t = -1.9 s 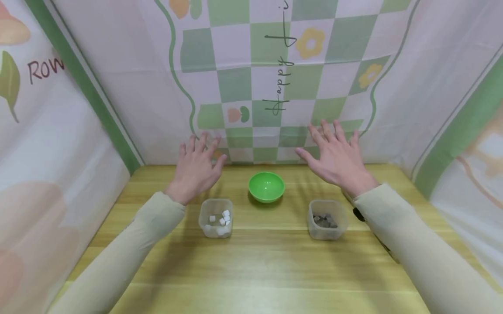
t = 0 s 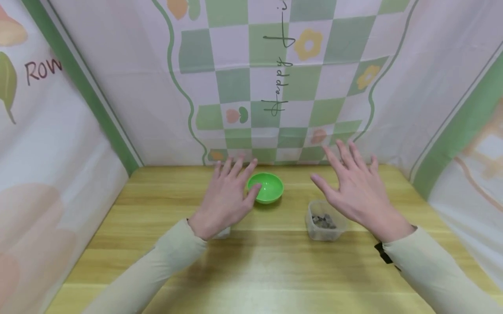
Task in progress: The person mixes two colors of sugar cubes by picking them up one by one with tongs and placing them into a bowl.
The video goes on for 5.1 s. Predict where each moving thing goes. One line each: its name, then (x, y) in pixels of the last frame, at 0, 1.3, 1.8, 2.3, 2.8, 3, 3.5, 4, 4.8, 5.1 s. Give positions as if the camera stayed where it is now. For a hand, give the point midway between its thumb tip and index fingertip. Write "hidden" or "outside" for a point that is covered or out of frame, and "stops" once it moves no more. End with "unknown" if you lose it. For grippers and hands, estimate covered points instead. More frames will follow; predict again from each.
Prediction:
left hand: (269, 172) (294, 187) (300, 195) (307, 204) (309, 208) (309, 209) (313, 211) (317, 214) (322, 214) (323, 216)
right hand: (330, 161) (354, 173) (362, 179) (371, 186) (375, 193) (376, 196) (382, 202) (387, 211) (389, 223) (389, 225)

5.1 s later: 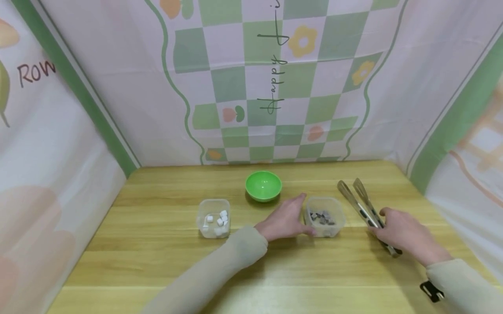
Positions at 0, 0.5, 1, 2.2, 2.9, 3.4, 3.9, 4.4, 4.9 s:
metal tongs with black grips: (370, 218) (370, 219) (370, 219) (378, 200) (387, 195) (390, 189) (409, 190) (411, 183) (415, 180)
right hand: (386, 221) (386, 229) (386, 229) (401, 207) (404, 199) (411, 189) (425, 180) (424, 169) (437, 164)

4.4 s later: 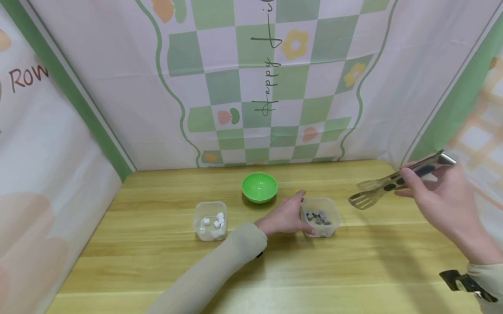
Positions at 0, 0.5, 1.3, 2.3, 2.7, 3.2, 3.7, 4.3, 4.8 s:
metal tongs with black grips: (398, 180) (402, 177) (403, 179) (397, 178) (394, 177) (384, 179) (380, 179) (370, 183) (365, 183)
right hand: (415, 168) (427, 163) (418, 171) (405, 172) (394, 178) (387, 180) (384, 180) (372, 183) (366, 183)

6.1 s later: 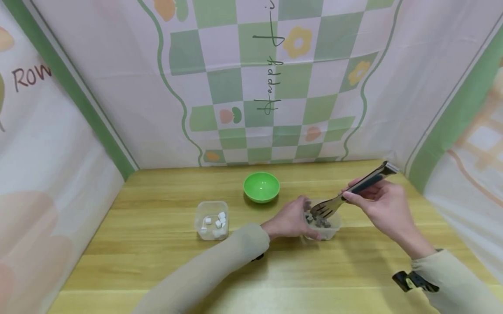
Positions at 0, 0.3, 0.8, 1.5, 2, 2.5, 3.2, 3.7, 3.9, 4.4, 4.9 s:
metal tongs with black grips: (354, 189) (351, 191) (346, 192) (342, 193) (344, 192) (342, 196) (344, 195) (346, 194) (352, 187) (351, 163) (311, 157)
brown sugar cube: hidden hidden hidden hidden hidden hidden hidden hidden hidden (307, 187) (279, 182)
right hand: (357, 190) (356, 191) (350, 192) (347, 192) (348, 193) (348, 196) (348, 196) (351, 194) (356, 187) (352, 162) (315, 155)

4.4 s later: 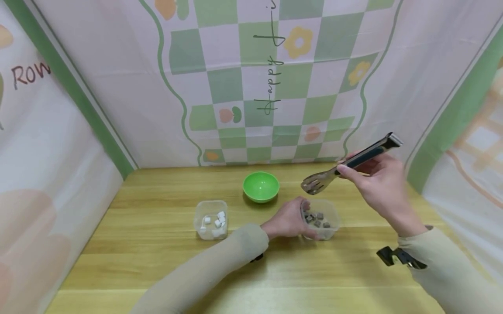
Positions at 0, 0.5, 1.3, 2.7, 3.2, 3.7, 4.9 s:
metal tongs with black grips: (351, 163) (311, 157) (294, 157) (292, 157) (311, 156) (333, 162) (321, 185)
clear plastic tub of brown sugar cubes: (319, 220) (319, 220) (315, 221) (310, 220) (307, 221) (303, 221) (297, 221)
brown sugar cube: (307, 187) (279, 182) (270, 182) (257, 192) stops
left hand: (325, 221) (324, 221) (321, 221) (315, 222) (313, 223) (309, 222) (303, 222)
right hand: (352, 162) (315, 155) (301, 154) (298, 154) (317, 152) (337, 161) (327, 184)

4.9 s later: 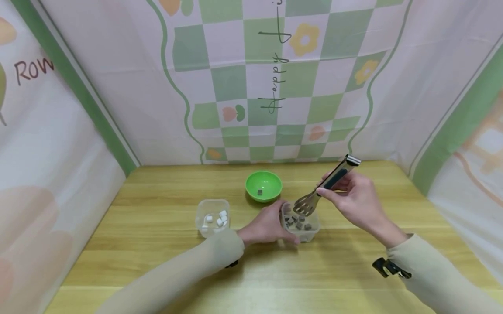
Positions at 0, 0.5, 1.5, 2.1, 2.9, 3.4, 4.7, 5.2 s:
metal tongs with black grips: (325, 186) (321, 188) (310, 193) (307, 195) (309, 193) (317, 188) (301, 157) (293, 158)
clear plastic tub of brown sugar cubes: (300, 222) (295, 221) (292, 221) stops
brown sugar cube: hidden hidden hidden hidden hidden (294, 215) (276, 185) (272, 185)
left hand: (306, 223) (302, 223) (299, 222) stops
right hand: (332, 185) (328, 187) (317, 192) (313, 193) (315, 192) (323, 187) (307, 155) (301, 157)

